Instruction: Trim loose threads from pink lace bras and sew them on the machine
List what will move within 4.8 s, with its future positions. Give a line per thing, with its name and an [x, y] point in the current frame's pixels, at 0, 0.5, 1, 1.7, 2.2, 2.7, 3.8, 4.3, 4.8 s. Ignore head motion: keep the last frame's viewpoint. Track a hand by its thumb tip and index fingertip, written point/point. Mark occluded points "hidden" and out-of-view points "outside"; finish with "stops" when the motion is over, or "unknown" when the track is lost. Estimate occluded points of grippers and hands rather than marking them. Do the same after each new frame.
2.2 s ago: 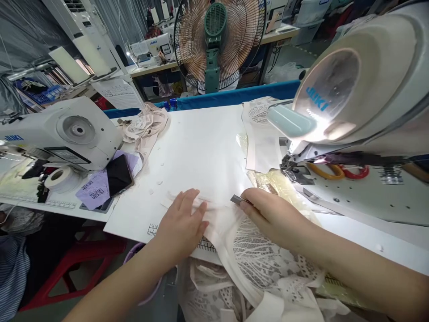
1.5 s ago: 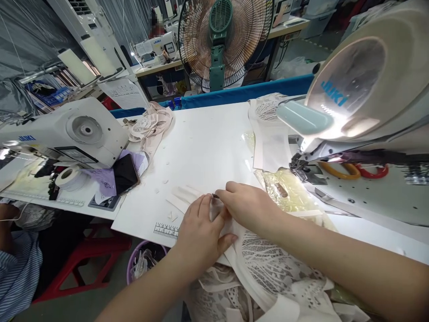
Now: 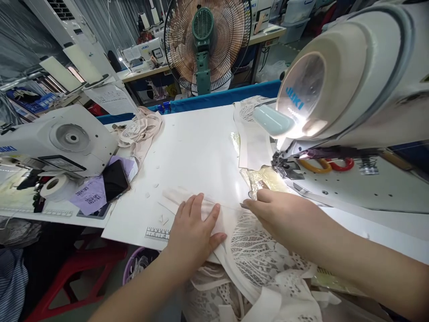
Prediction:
pale pink lace bra: [253, 259] [252, 260] [255, 263] [261, 266] [263, 267] [266, 268] [253, 300] [248, 279] [248, 275]
small metal thread snips: [244, 205] [218, 202] [232, 200] [248, 210] [237, 206] [241, 208] [257, 251] [232, 200] [258, 208]
left hand: [224, 231]/[217, 206] [224, 232]/[219, 208] [231, 235]/[229, 208] [242, 250]/[238, 212] [241, 250]/[238, 212] [241, 248]/[238, 212] [233, 226]/[233, 206] [242, 235]/[242, 209] [243, 234]/[241, 212]
right hand: [268, 214]/[249, 209] [238, 207]/[228, 208] [248, 206]/[238, 205] [279, 224]/[263, 221] [262, 215]/[251, 216] [273, 217]/[256, 215] [271, 254]/[258, 255] [244, 207]/[240, 209] [284, 222]/[266, 218]

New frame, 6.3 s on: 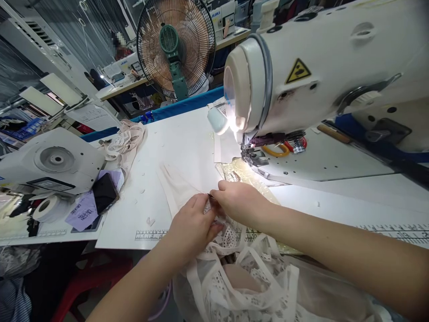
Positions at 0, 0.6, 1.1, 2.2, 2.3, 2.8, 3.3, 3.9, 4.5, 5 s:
pale pink lace bra: [231, 264] [238, 267] [243, 267] [243, 268] [244, 268] [248, 268] [249, 268] [249, 268] [248, 286] [244, 287]
small metal thread snips: [212, 196] [237, 198] [232, 200] [234, 198] [240, 199] [243, 198] [244, 201] [260, 196] hidden hidden
left hand: [220, 224]/[219, 208] [230, 224]/[228, 204] [245, 241]/[238, 207] [244, 241]/[239, 208] [244, 241]/[240, 207] [250, 236]/[245, 209] [251, 238]/[247, 209] [249, 237]/[248, 207] [245, 245]/[246, 219] [241, 264]/[248, 239]
right hand: [223, 202]/[221, 202] [255, 205]/[244, 204] [247, 207]/[241, 208] [251, 205]/[242, 207] [258, 206]/[248, 209] [262, 205]/[254, 206] [258, 207]/[252, 210] [279, 206]/[264, 205] [254, 212]/[252, 216] [259, 168]/[256, 173]

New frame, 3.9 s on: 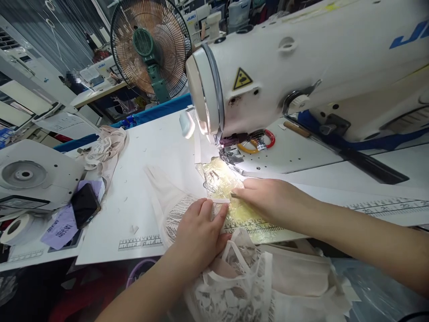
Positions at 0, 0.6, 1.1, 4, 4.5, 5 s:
pale pink lace bra: [228, 264] [228, 281] [224, 282] [198, 290] [188, 282] [179, 264]
small metal thread snips: [234, 194] hidden hidden hidden [287, 159] [287, 159]
left hand: [228, 233]/[226, 205] [225, 242]/[225, 217] [221, 260]/[227, 235] [170, 231]/[167, 219] [164, 205]/[172, 201] [167, 199]/[173, 198]
right hand: [252, 201]/[240, 201] [231, 209]/[229, 213] [231, 168]/[230, 172] unknown

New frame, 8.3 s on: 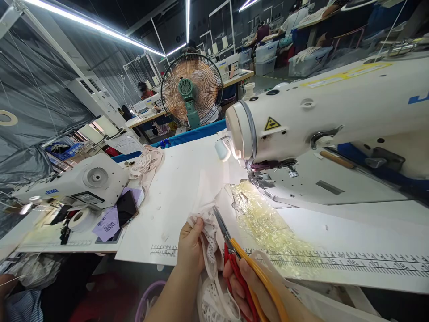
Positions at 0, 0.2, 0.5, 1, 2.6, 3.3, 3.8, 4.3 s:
pale pink lace bra: [214, 268] [214, 268] [214, 268] [214, 267] [223, 275] [232, 256] [248, 282] [281, 311]
scissors with red and yellow handles: [236, 254] [236, 254] [236, 254] [236, 255] hidden [319, 179] stops
left hand: [202, 216]/[202, 211] [201, 215]/[201, 209] [201, 214]/[202, 208] [200, 215]/[201, 210] [201, 213]/[202, 210] [213, 223]/[213, 205] [227, 269]/[222, 240] [278, 293]/[271, 252]

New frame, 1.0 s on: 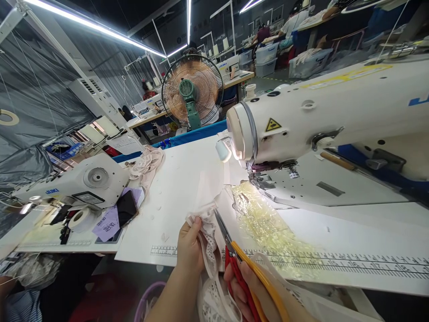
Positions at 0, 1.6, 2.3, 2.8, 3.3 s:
pale pink lace bra: [214, 268] [224, 276] [233, 258] [249, 283] [282, 312]
scissors with red and yellow handles: [237, 256] hidden [320, 180] stops
left hand: [201, 215]/[201, 210] [202, 214]/[203, 210] [213, 224]/[214, 206] [227, 270]/[223, 241] [279, 295]/[272, 254]

